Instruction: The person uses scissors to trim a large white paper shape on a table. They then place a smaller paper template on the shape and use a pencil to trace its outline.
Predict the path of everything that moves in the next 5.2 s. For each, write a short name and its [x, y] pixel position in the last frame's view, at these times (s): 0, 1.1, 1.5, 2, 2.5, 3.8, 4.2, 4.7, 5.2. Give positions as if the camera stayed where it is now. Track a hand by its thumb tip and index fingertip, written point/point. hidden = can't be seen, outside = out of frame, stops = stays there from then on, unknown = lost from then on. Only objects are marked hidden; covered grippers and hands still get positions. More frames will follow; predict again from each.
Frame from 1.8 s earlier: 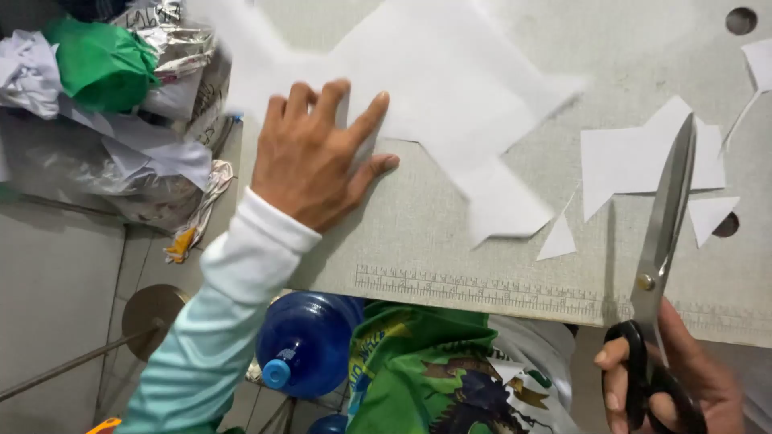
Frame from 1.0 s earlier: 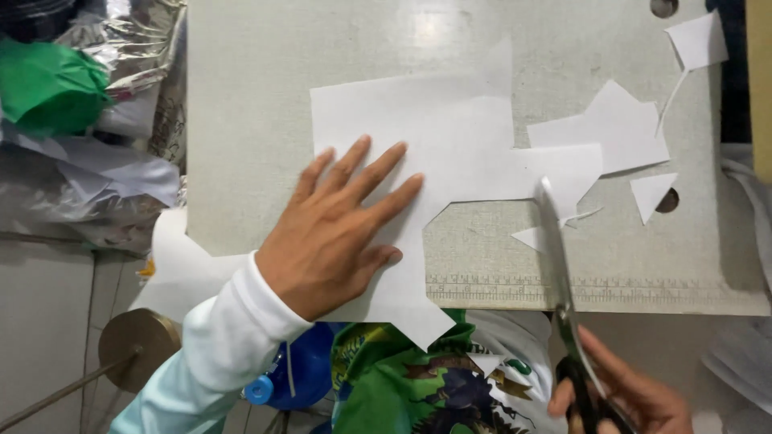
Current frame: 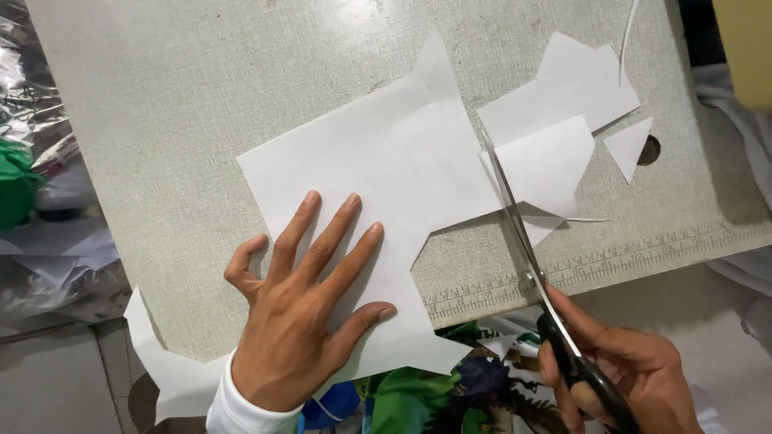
black-handled scissors: [534, 277] [640, 228] [654, 203] [677, 198] [712, 166] [612, 92] [580, 94] stops
large white paper shape: [362, 223] [309, 167] [347, 92] [361, 96] [368, 93] [325, 119] [300, 110] [305, 130] [295, 124]
small paper triangle with thin tail: [543, 228] [543, 228] [543, 228] [543, 228] [543, 228] [543, 228] [543, 228] [543, 235] [577, 292]
left hand: [391, 302]/[378, 231] [246, 270]/[225, 207] [335, 213]/[308, 158] [311, 210]/[294, 161] [235, 191]/[284, 166] [397, 195]/[387, 120] [364, 211]/[360, 150] [390, 271]/[372, 249] [385, 259]/[366, 248]
right hand: [566, 378]/[553, 290] [673, 327]/[645, 232] [660, 312]/[656, 206] [664, 305]/[674, 199] [681, 266]/[715, 169] [631, 187]/[645, 115] [607, 198]/[605, 125] [531, 317]/[540, 261] [530, 302]/[550, 248]

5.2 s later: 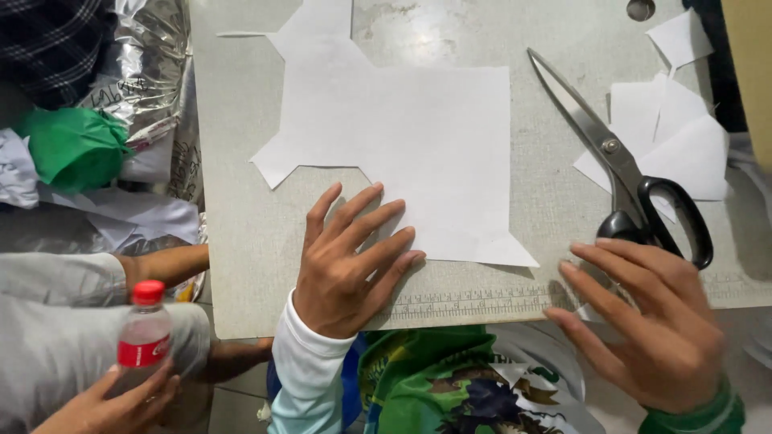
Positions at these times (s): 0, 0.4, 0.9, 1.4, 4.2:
black-handled scissors: [612, 147] [612, 147] [628, 124] [634, 125] [635, 200]
large white paper shape: [380, 127] [376, 125] [370, 136] [397, 122] [420, 132]
small paper triangle with thin tail: [587, 312] [565, 285] [533, 248] stops
left hand: [422, 252]/[409, 239] [411, 251]/[404, 241] [361, 260]/[363, 199] [346, 244]/[323, 213] [302, 278]/[290, 263]
right hand: [544, 317]/[568, 268] [515, 328]/[529, 273] [637, 222]/[643, 182] [642, 224]/[652, 186] unknown

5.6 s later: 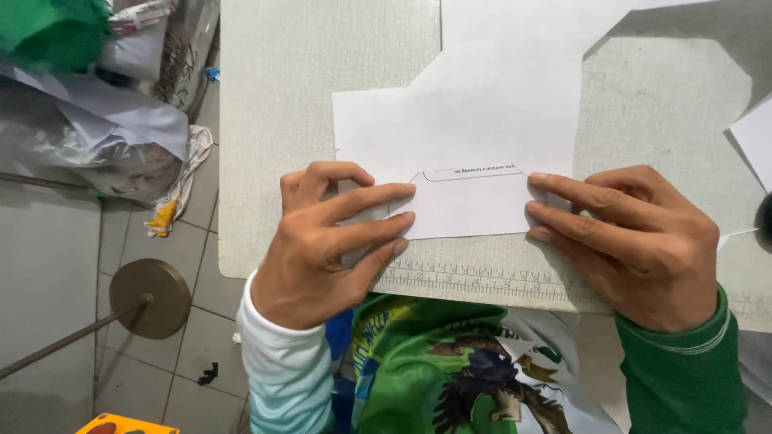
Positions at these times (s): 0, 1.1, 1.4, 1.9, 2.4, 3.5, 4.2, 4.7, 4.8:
small printed paper template: [470, 203] [467, 202] [466, 195] [485, 170] [491, 169] [466, 198] [472, 197] stops
left hand: [410, 238]/[410, 226] [400, 235]/[409, 225] [397, 226]/[411, 201] [404, 228]/[409, 203] [430, 256]/[415, 190] [416, 232]/[413, 203] [436, 229]/[437, 204] stops
right hand: [535, 229]/[534, 206] [544, 228]/[536, 203] [531, 228]/[489, 200] [518, 221]/[492, 185] [467, 212]/[480, 178] [517, 222]/[514, 202] [518, 228]/[515, 206] [527, 220]/[520, 201] [525, 220]/[520, 201]

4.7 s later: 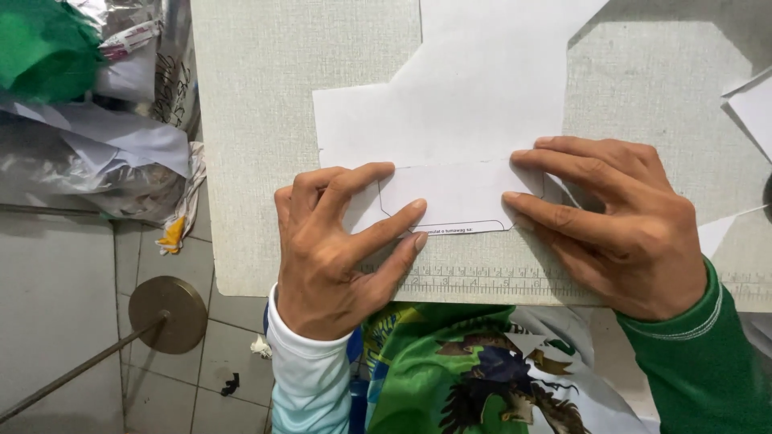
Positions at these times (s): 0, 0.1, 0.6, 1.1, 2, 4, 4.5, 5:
small printed paper template: [458, 198] [459, 198] [459, 196] [458, 197] [471, 191] [475, 182] [480, 200] [476, 194]
left hand: [423, 230]/[422, 212] [424, 231]/[421, 211] [422, 232]/[420, 210] [404, 242]/[417, 207] [474, 209]/[473, 195] [546, 256]/[535, 200] [557, 263]/[546, 210] [551, 252]/[540, 204]

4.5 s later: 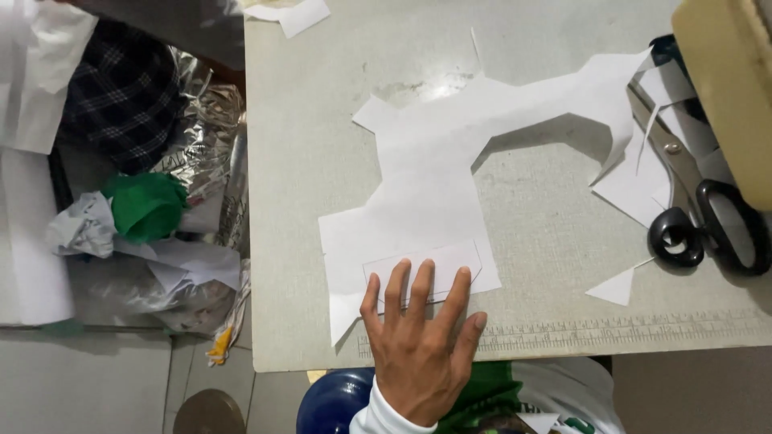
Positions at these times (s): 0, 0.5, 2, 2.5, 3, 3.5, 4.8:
yellow pencil: hidden hidden [519, 318] [605, 295] [430, 231] [429, 232] [583, 211]
left hand: [483, 311]/[466, 273] [479, 304]/[463, 270] [475, 299]/[456, 262] stops

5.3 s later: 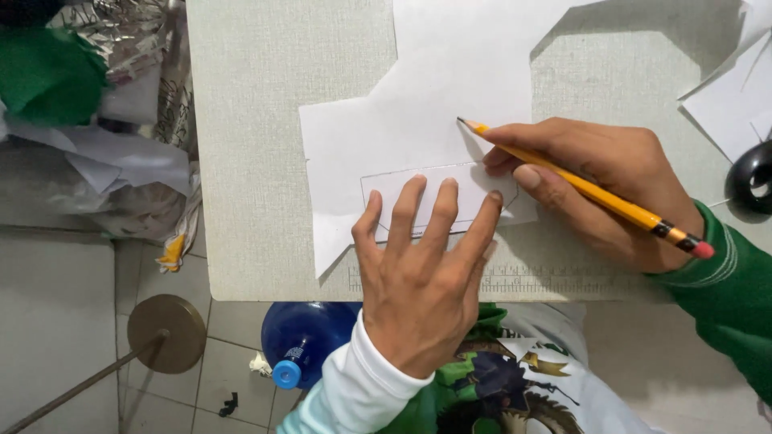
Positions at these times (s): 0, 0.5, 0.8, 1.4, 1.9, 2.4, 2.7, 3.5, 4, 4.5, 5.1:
small printed paper template: [434, 199] [471, 197] [476, 188] [476, 188] [477, 187] [477, 188] [477, 188] [478, 187] [467, 212] hidden hidden
yellow pencil: [585, 187] [590, 194] [706, 183] [647, 168] [641, 167] [675, 133] [680, 175] [681, 251] [505, 218] [476, 220] [456, 229]
left hand: [476, 236]/[493, 196] [474, 211]/[480, 206] [454, 212]/[487, 201] [466, 208]/[473, 208] [466, 208]/[472, 207] [472, 208]/[477, 206] [465, 214]/[486, 203] [465, 211]/[481, 207] [458, 208]/[448, 202] [451, 196]/[487, 148] [438, 202]/[456, 174]
right hand: [523, 177]/[486, 135] [533, 178]/[498, 138] [604, 181]/[604, 171] [528, 211]/[544, 207] [523, 216]/[538, 207] [552, 175]/[578, 169] [547, 207]/[566, 200] [561, 213]/[543, 170] [488, 199]/[469, 187] [483, 202]/[486, 196] [473, 201]/[463, 201]

